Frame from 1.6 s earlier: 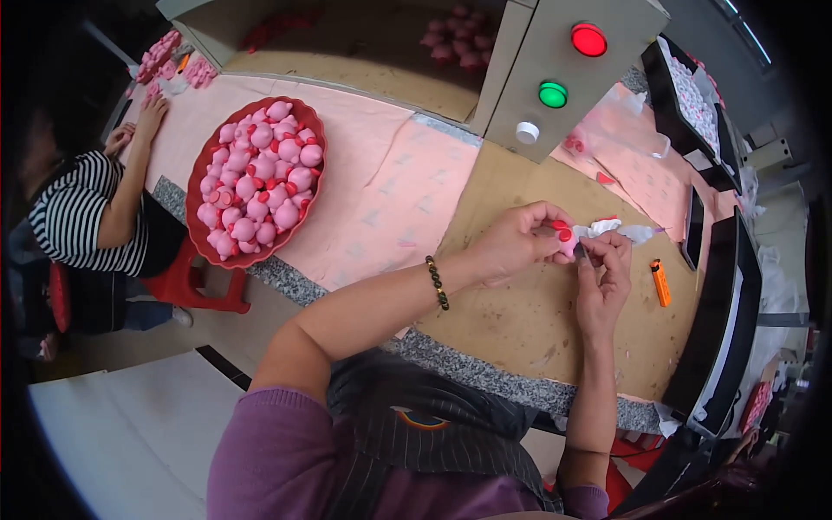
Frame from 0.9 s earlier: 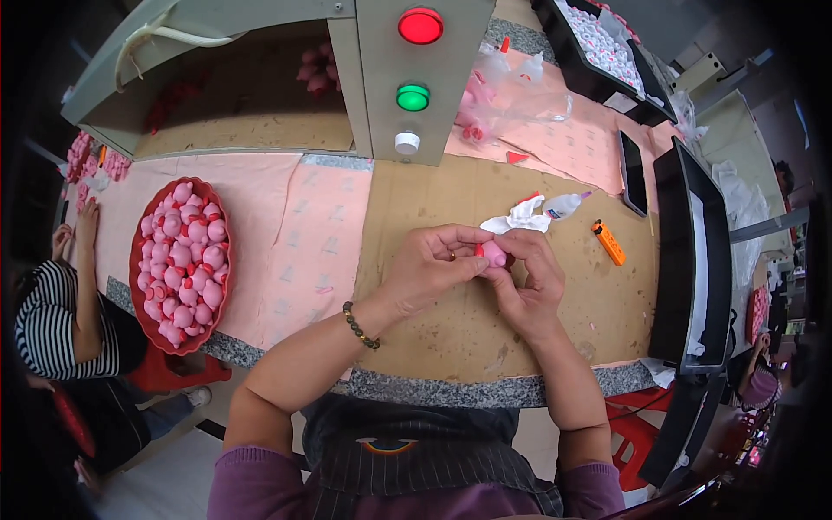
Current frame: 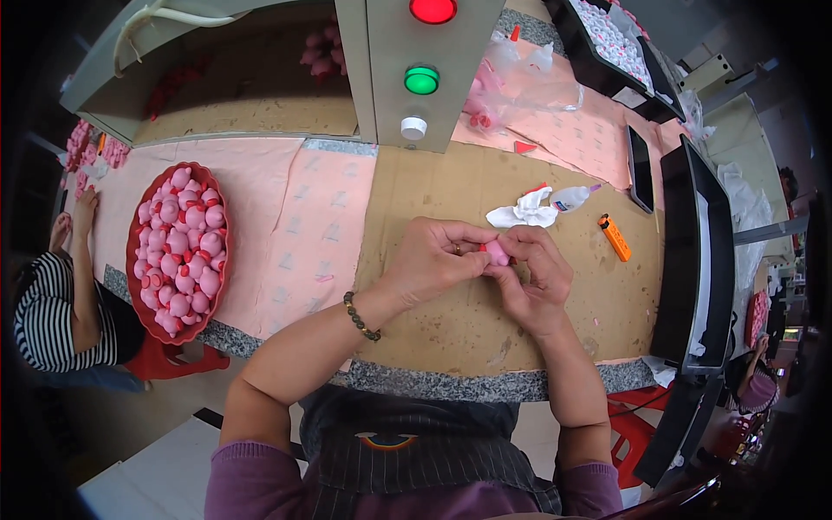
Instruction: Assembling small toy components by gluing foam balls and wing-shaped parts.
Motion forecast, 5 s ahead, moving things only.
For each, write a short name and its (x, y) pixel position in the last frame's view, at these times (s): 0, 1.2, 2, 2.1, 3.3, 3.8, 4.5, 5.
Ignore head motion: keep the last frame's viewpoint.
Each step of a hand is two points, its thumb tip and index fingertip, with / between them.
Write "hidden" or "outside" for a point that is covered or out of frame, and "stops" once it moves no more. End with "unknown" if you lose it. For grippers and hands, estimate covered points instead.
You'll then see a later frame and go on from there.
pink foam toy with red trim: (495, 252) (504, 256) (495, 263) (494, 264) (462, 221) (458, 214) (483, 251) (480, 255)
left hand: (484, 256)/(497, 239) (500, 258)/(514, 239) (480, 248)/(502, 250) (482, 250)/(503, 254) (473, 241)/(470, 207) (472, 233)/(468, 200) (491, 266)/(492, 241) (485, 271)/(483, 242)
right hand: (495, 259)/(505, 244) (497, 262)/(506, 241) (479, 279)/(502, 249) (478, 280)/(502, 251) (485, 264)/(496, 234) (486, 262)/(494, 240) (497, 252)/(495, 236) (502, 252)/(495, 241)

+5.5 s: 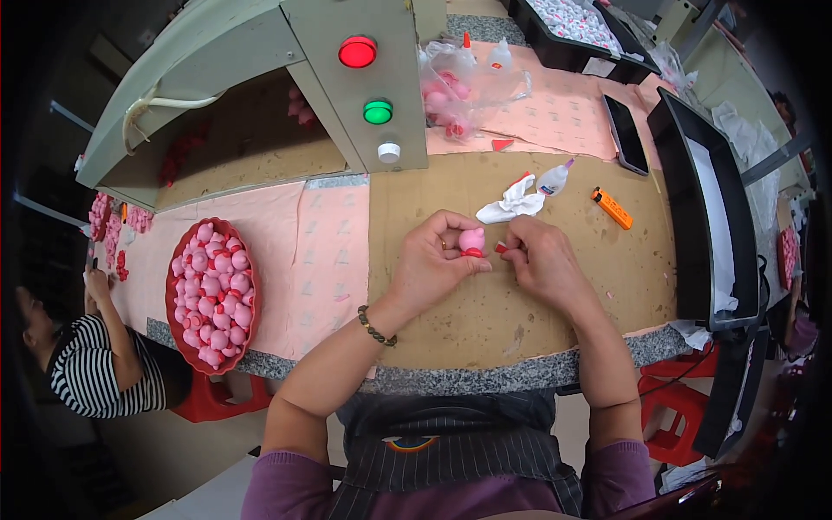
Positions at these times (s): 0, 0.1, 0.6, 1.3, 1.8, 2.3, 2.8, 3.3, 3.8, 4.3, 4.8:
pink foam toy with red trim: (472, 242) (473, 241) (480, 251) (477, 249) (479, 249) (481, 238) (451, 219) (207, 230) hidden hidden hidden
pink foam toy with red trim: hidden hidden hidden hidden hidden hidden hidden hidden hidden (354, 184) (467, 214)
small gray and red triangular scrap: (501, 248) (506, 237) hidden hidden (499, 236) (511, 234) hidden hidden hidden (479, 254) (477, 258)
left hand: (484, 261)/(480, 223) (484, 261)/(481, 225) (491, 264)/(492, 237) (483, 262)/(486, 235) (481, 261)/(486, 236) (487, 258)/(490, 223) (463, 227)/(466, 209) (202, 230)/(203, 208) (310, 122)/(306, 113) (355, 201)/(348, 166) (469, 235)/(470, 200)
right hand: (516, 252)/(513, 242) (515, 246)/(508, 234) (498, 238)/(494, 236) (502, 240)/(498, 240) (514, 233)/(507, 231) (516, 223)/(516, 226) (520, 220)/(519, 223) (512, 219)/(514, 223) (508, 227)/(510, 229) (486, 253)/(487, 252) (482, 260)/(478, 251)

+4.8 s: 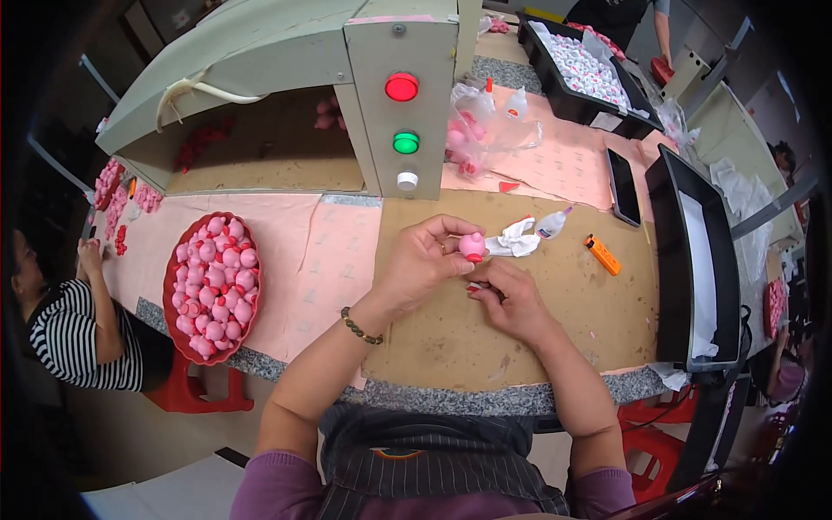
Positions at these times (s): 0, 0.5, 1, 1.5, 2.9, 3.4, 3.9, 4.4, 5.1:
pink foam toy with red trim: (472, 246) (464, 252) (457, 234) (455, 240) (473, 272) (468, 280) (458, 270) (462, 288) (463, 291)
small glue bottle with purple nozzle: (553, 224) (553, 224) (553, 224) (553, 224) (552, 223) (557, 230) (529, 269) (533, 279) (529, 281)
left hand: (471, 264)/(476, 233) (464, 269)/(465, 224) (437, 230)/(459, 212) (432, 223)/(460, 227) (482, 294)/(489, 255) (474, 292)/(481, 279) (467, 284)/(468, 262) (469, 304)/(477, 276) (468, 305)/(478, 283)
right hand: (479, 290)/(476, 281) (480, 292)/(476, 284) (480, 293)/(479, 285) (478, 296)/(479, 287) (541, 246)/(568, 208) (547, 241)/(547, 224) (518, 287)/(526, 263) (522, 291)/(532, 279) (519, 292)/(529, 283)

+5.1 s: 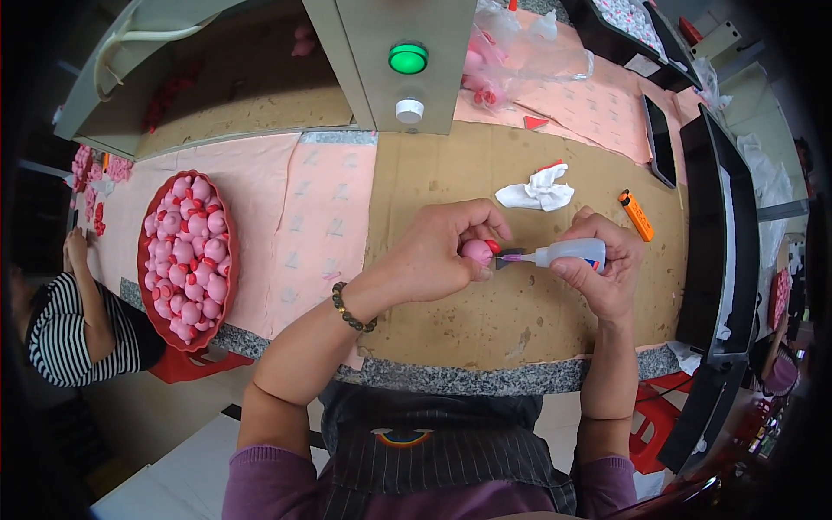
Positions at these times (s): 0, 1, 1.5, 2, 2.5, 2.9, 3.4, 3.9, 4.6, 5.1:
pink foam toy with red trim: (478, 252) (480, 255) (480, 254) (476, 253) (486, 219) (496, 223) (501, 244) (497, 247) (480, 246) (479, 249)
small glue bottle with purple nozzle: (568, 255) (562, 258) (559, 258) (555, 257) (600, 189) (591, 186) stops
left hand: (485, 269)/(498, 243) (481, 272)/(503, 247) (481, 272)/(503, 246) (483, 276)/(500, 245) (491, 240)/(503, 202) (492, 227)/(501, 209) (498, 252)/(500, 240) (494, 251)/(494, 243) (469, 243)/(464, 226) (467, 244)/(459, 227)
right hand: (552, 264)/(564, 251) (546, 271)/(559, 251) (542, 273)/(555, 253) (543, 271)/(556, 252) (586, 195)/(599, 182) (610, 198)/(645, 184) (507, 258)/(514, 232) (501, 260)/(506, 234) (484, 262)/(496, 258) (487, 263)/(498, 261)

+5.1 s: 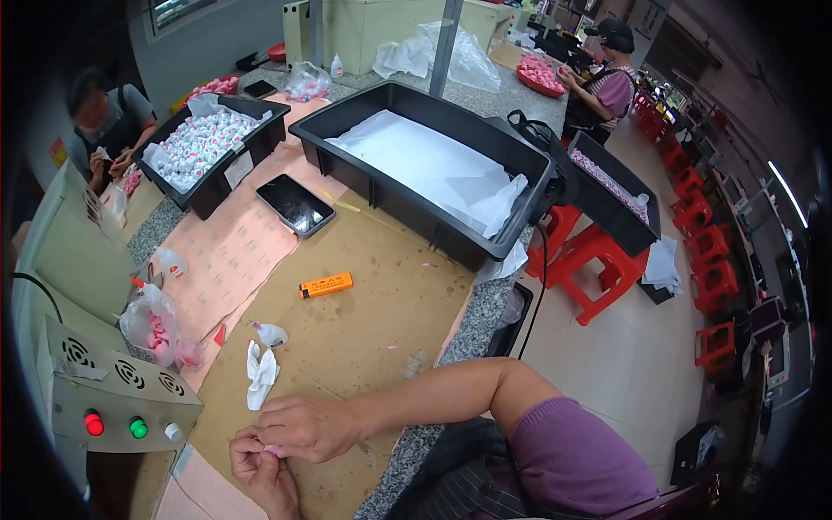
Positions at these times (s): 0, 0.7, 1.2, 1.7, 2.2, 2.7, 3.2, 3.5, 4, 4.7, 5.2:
pink foam toy with red trim: (272, 450) (271, 431) (273, 422) (281, 430) (283, 430) (276, 426) (277, 428) (280, 430) (270, 431) (277, 426) (275, 425)
crumpled white tissue: (261, 373) (261, 373) (261, 373) (261, 373) (261, 373) (261, 373) (261, 373) (261, 373) (268, 383) (265, 399) (260, 408)
left hand: (264, 455)/(257, 448) (272, 433)/(260, 422) (275, 429)/(262, 406) (284, 435)/(270, 415) (286, 433)/(271, 414) (285, 430)/(268, 412) (287, 432)/(275, 423) (288, 433)/(275, 425) (280, 434)/(271, 427) (286, 427)/(272, 421) (278, 431)/(269, 418)
right hand: (279, 454)/(282, 445) (285, 437)/(266, 428) (281, 418)/(274, 415) (288, 423)/(282, 422) (289, 423)/(281, 423) (283, 410)/(282, 412) (288, 419)/(275, 419) (292, 417)/(281, 421) (288, 384)/(269, 385) (283, 401)/(277, 405) (283, 419)/(268, 416)

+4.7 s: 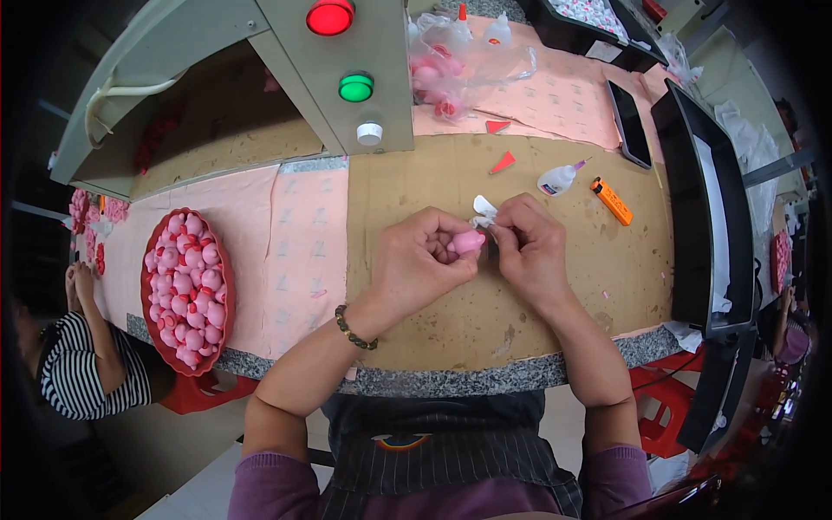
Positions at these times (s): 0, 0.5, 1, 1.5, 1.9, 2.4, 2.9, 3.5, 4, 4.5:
pink foam toy with red trim: (467, 242) (477, 242) (478, 250) (481, 249) (481, 252) (481, 252) (482, 251) (491, 236) (489, 246) (482, 242)
left hand: (473, 252)/(468, 233) (474, 249)/(476, 230) (474, 257)/(480, 238) (478, 264)/(487, 235) (477, 262)/(487, 240) (477, 264)/(487, 239) (476, 264)/(485, 240) (483, 251)/(483, 227) (480, 260)/(481, 238) (477, 251)/(475, 229)
right hand: (498, 232)/(493, 229) (492, 246)/(489, 230) (495, 254)/(490, 244) (498, 250)/(498, 240) (500, 251)/(499, 243) (500, 252)/(501, 246) (500, 252)/(499, 247) (486, 256)/(490, 212) (484, 260)/(486, 229) (484, 262)/(480, 225)

